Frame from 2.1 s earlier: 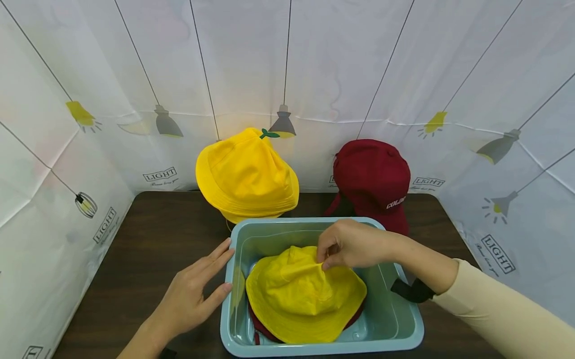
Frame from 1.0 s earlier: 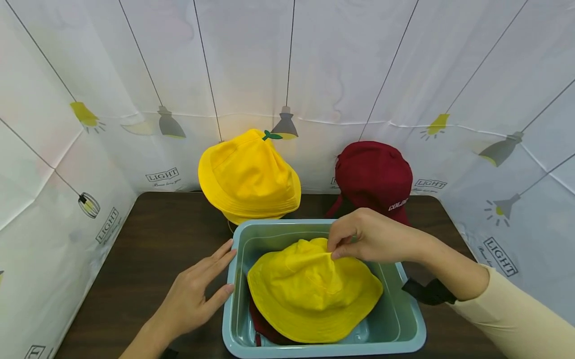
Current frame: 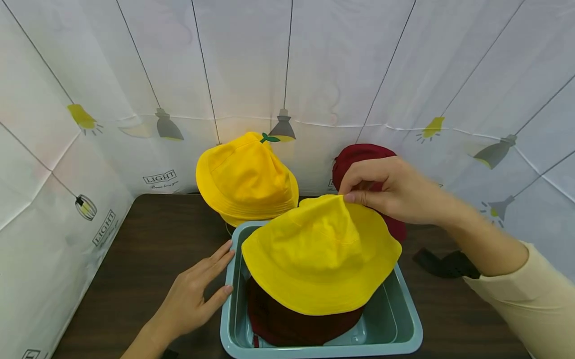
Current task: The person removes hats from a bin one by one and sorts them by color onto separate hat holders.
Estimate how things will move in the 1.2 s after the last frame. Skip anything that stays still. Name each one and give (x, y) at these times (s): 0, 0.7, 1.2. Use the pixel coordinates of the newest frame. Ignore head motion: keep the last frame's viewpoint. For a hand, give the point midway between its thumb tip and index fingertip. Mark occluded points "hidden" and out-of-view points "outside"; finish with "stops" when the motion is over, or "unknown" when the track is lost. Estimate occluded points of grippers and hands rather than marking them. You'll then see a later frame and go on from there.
plain yellow bucket hat: (319, 250) (312, 203) (301, 172)
right hand: (350, 201) (350, 147) (342, 107)

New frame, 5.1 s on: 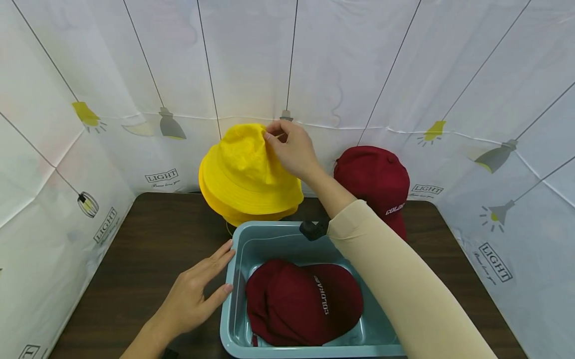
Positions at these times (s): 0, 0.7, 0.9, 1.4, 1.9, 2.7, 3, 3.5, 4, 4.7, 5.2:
left hand: (240, 266) (240, 266) (239, 264) (210, 220) (210, 195) (223, 190) (225, 189) (224, 193) (225, 198) (211, 196) (199, 199)
right hand: (273, 136) (295, 130) (301, 132) (313, 145) (310, 160) (304, 173) (305, 179) (303, 181) (302, 186) (312, 178) (316, 172)

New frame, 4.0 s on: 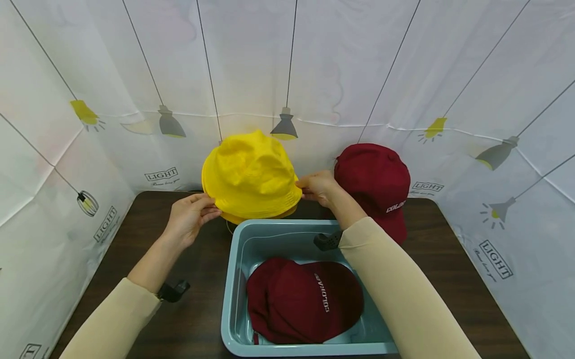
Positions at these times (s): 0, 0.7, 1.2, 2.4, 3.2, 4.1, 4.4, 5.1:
left hand: (225, 196) (211, 194) (199, 198) (230, 245) (244, 271) (245, 275) stops
right hand: (302, 184) (312, 176) (316, 170) (306, 221) (291, 260) (291, 290) (293, 294) (299, 301)

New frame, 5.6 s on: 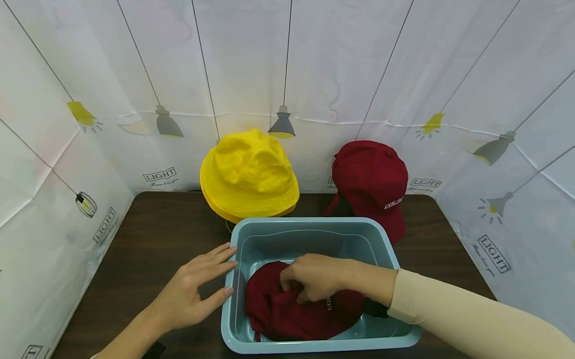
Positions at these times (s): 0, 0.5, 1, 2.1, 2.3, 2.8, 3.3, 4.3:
dark red baseball cap: (304, 300) (303, 300) (301, 299) (304, 286) (308, 282) (312, 267) (324, 237) (366, 163)
right hand: (300, 295) (302, 292) (304, 286) (319, 264) (324, 260) (338, 245) (358, 206) (414, 122)

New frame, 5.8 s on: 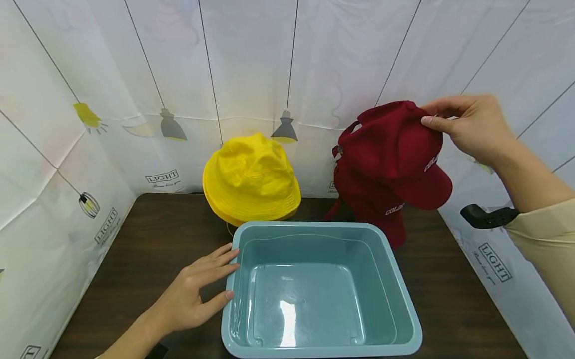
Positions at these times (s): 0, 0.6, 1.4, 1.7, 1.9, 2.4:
dark red baseball cap: (394, 153) (384, 164) (380, 177) (379, 180) (380, 183) (379, 185)
right hand: (424, 117) (410, 131) (401, 146) (401, 150) (401, 154) (401, 159)

